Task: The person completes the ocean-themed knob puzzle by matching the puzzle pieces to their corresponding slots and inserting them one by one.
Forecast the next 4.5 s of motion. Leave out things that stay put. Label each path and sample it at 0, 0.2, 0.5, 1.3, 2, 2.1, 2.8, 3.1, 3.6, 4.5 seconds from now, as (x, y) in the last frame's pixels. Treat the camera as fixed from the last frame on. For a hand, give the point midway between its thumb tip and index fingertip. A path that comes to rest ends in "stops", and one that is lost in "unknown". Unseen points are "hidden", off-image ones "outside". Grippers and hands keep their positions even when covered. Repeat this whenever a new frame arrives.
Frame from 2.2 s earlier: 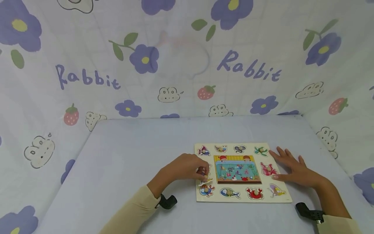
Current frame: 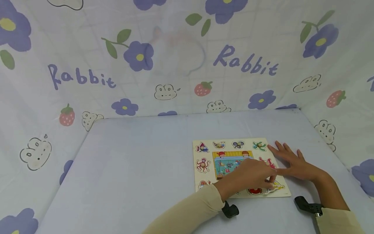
left hand: (266, 181) (267, 182) (268, 181) (269, 180) (270, 180) (270, 179) (273, 180) (272, 180) (272, 180) (243, 149)

